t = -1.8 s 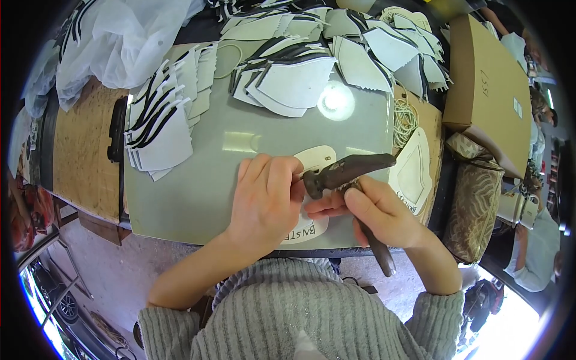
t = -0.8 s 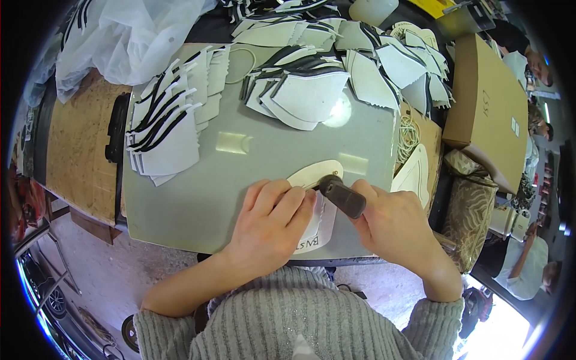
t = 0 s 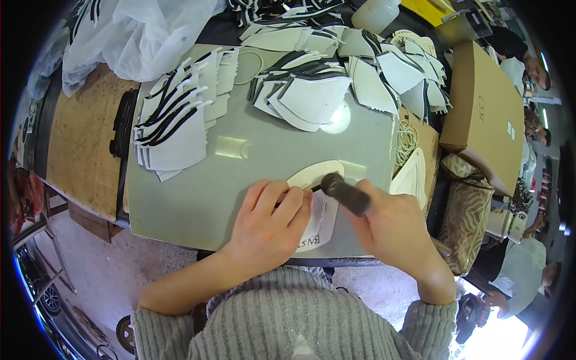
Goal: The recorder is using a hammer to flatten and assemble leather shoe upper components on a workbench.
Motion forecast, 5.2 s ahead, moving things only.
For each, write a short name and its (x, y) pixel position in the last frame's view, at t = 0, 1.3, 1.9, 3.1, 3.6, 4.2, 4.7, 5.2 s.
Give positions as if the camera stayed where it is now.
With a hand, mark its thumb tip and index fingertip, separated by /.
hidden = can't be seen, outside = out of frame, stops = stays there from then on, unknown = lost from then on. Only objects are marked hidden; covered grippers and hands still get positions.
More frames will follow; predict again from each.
wooden-handled hammer: (351, 198) (361, 197) (345, 194) (351, 190) (403, 167) stops
white leather shoe piece with black trim: (315, 212) (312, 205) (313, 203) (317, 207) (305, 201) (295, 195) (298, 192) (285, 208)
cream template marked BNSTEVES: (320, 202) (319, 197) (317, 194) (317, 194) (317, 194) (307, 190) (305, 181) (285, 178)
left hand: (299, 214)/(305, 195) (305, 191)/(302, 187) (300, 188)/(299, 183) (298, 207)/(303, 189) (293, 194)/(293, 188) (292, 184)/(286, 182) (299, 193)/(291, 179) (256, 167)/(257, 140)
right hand: (349, 211)/(359, 203) (351, 208)/(364, 201) (345, 206)/(360, 197) (343, 199)/(355, 188) (387, 169)/(394, 155) (338, 185)/(331, 186) (340, 173)/(329, 181) (393, 43)/(419, 35)

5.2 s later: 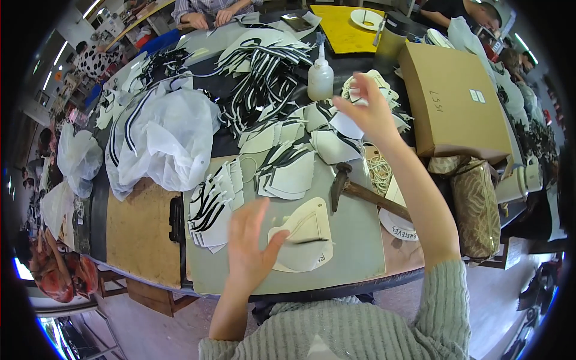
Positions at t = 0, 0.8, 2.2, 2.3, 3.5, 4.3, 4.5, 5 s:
white leather shoe piece with black trim: (301, 255) (301, 255) (290, 222) (289, 219) (264, 171) (288, 178) (285, 173) (281, 177)
translucent squeeze bottle: (320, 79) (281, 86) (397, 192) (396, 191) (419, 192) (439, 187) (423, 192) (398, 200)
blue-gray nozzle cap: (320, 39) hidden (312, 151) (311, 149) (274, 177) (294, 195) (295, 190) (301, 186)
left hand: (268, 229)/(263, 212) (256, 206)/(230, 170) (288, 233)/(282, 207) (287, 230)/(280, 203) (262, 201)/(260, 187) (285, 210)/(284, 204) (288, 209)/(287, 202) (290, 207)/(291, 200)
right hand: (332, 105)/(352, 81) (270, 102)/(270, 57) (424, 202)/(403, 176) (424, 201)/(403, 175) (443, 217)/(442, 176) (445, 200)/(483, 162) (437, 212)/(467, 168) (409, 218)/(452, 175)

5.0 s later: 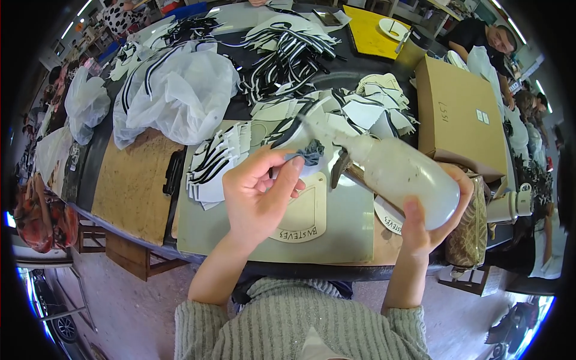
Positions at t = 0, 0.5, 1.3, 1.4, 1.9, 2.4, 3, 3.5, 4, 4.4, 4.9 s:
white leather shoe piece with black trim: (295, 137) (305, 130) (309, 138) (307, 138) (309, 134) (314, 127) (299, 119) (280, 122) (320, 118) (272, 48) (271, 77)
translucent squeeze bottle: (400, 176) (393, 196) (413, 187) (401, 204) (411, 179) (385, 206) (413, 183) (370, 188) (361, 188) (374, 151) (351, 58)
blue-gray nozzle cap: (310, 153) (305, 160) (308, 158) (306, 158) (307, 154) (311, 149) (297, 133) (273, 135) (297, 116) (444, 70) (365, 22)
left hand: (299, 165)/(300, 159) (296, 167)/(297, 160) (295, 167)/(295, 162) (293, 167)/(293, 163) (295, 164)/(295, 162) (298, 162)/(296, 161) (288, 145)/(287, 144) (260, 145)/(263, 136) (285, 130)/(289, 124) (254, 58)/(260, 41) (260, 79)/(259, 55)
right hand: (408, 195)/(450, 166) (396, 218)/(449, 190) (400, 207)/(445, 192) (391, 232)/(441, 210) (400, 206)/(448, 190) (378, 236)/(433, 209) (434, 200)/(439, 172) (376, 202)/(399, 176) (376, 206)/(361, 171) (366, 179)/(360, 130) (342, 69)/(356, 54)

